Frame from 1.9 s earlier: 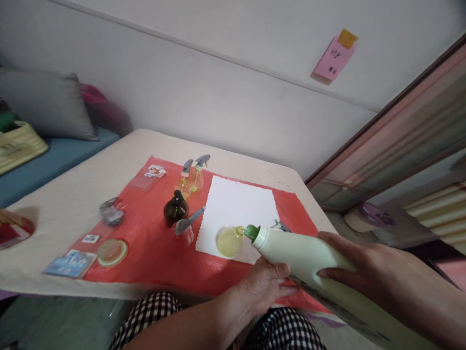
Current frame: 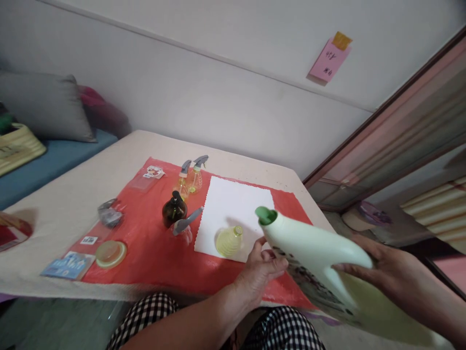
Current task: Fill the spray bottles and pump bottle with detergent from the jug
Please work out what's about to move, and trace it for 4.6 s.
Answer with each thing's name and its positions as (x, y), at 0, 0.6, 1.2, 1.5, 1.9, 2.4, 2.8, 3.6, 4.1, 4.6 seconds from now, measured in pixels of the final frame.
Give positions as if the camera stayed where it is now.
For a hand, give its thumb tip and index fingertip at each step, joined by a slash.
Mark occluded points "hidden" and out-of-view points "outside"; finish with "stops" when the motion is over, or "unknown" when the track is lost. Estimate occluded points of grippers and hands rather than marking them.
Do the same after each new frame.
white detergent jug with green spout: (331, 272) (267, 194) (259, 198) stops
yellow ribbed spray bottle: (228, 240) (228, 240) (228, 240) (228, 240) (230, 239) (229, 237) (231, 237) (256, 248) (256, 248) (262, 252)
grey and pale green spray head: (281, 226) (281, 226) (281, 226) (282, 225) (349, 232) (303, 229) (301, 231) (300, 246) (286, 241) (295, 235)
left hand: (290, 261)/(275, 239) (299, 324)/(291, 309) (280, 317)/(273, 311) (270, 296)/(258, 298) (234, 242)/(225, 237) (236, 257)/(227, 228) (236, 255)/(228, 234) (258, 263)/(252, 239) (253, 258)/(248, 234) (266, 275)/(257, 242)
right hand: (339, 253)/(343, 250) (276, 194)/(280, 198) (289, 227)/(294, 226) (286, 224)/(290, 226) (332, 227)/(332, 231) (293, 225)/(295, 219) (288, 228)/(290, 219) (280, 249)/(278, 236) (276, 242)/(281, 235) (287, 243)/(283, 234)

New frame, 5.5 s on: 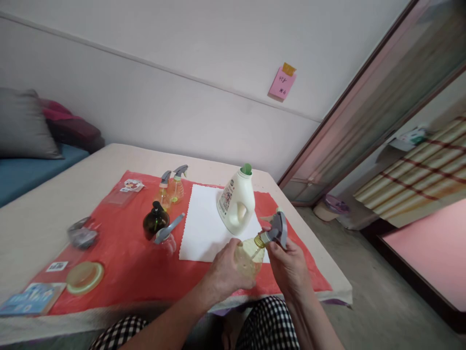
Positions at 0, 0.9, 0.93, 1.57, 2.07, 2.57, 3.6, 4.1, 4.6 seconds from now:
yellow ribbed spray bottle: (248, 259) (243, 254) (243, 254) (242, 253) (255, 285) (257, 285) (261, 284) (250, 268) (272, 254)
grey and pale green spray head: (277, 229) (268, 230) (268, 230) (268, 229) (291, 253) (269, 240) (286, 257) (270, 242) (302, 233)
left hand: (252, 280)/(244, 250) (245, 269)/(234, 240) (245, 269)/(234, 239) (250, 270)/(236, 241) (261, 321)/(264, 268) unknown
right hand: (269, 241)/(265, 229) (259, 237)/(258, 230) (262, 237)/(258, 229) (250, 243)/(251, 230) (292, 246)/(272, 227) (266, 248)/(279, 223) (284, 273)/(266, 256) (275, 253)/(262, 240) (295, 236)/(285, 235)

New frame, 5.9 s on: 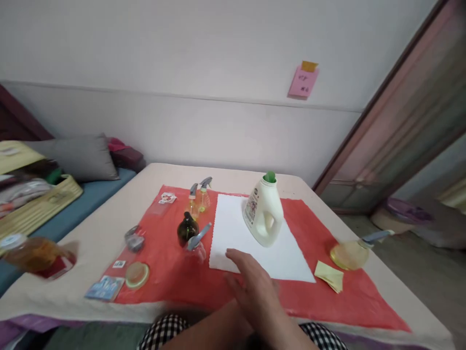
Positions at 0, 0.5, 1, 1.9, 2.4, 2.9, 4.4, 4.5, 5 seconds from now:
pink spray bottle: (197, 251) (196, 248) (238, 240) (242, 239) (238, 238) stops
grey and pale green spray head: (199, 236) (197, 232) (270, 223) (377, 267) (304, 248) (293, 242) stops
right hand: (234, 269)/(229, 250) (192, 247)/(188, 235) (258, 225)/(266, 223) (363, 263)/(375, 260) (298, 248)/(299, 251) (294, 253)/(292, 246) (280, 242)/(280, 238) (279, 240)/(280, 235) (268, 220)/(270, 225)

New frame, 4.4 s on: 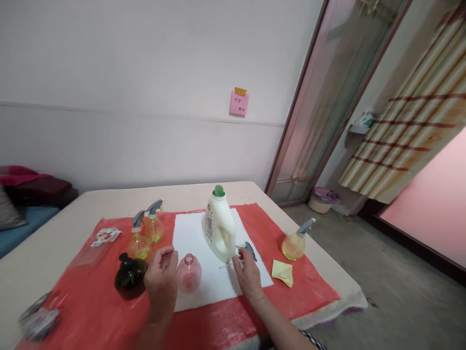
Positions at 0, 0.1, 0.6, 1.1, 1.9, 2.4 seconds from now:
white detergent jug with green spout: (220, 226) (220, 226) (219, 226) (225, 221) (238, 253) (241, 257)
left hand: (176, 251)/(173, 250) (176, 251)/(172, 250) (175, 248)/(171, 248) (179, 247)/(175, 248) (234, 264)/(224, 245) (237, 268)/(228, 246)
right hand: (236, 257)/(237, 252) (235, 255)/(236, 248) (225, 236)/(227, 240) (233, 228)/(236, 229) (262, 243)/(259, 238) (260, 242)/(262, 246)

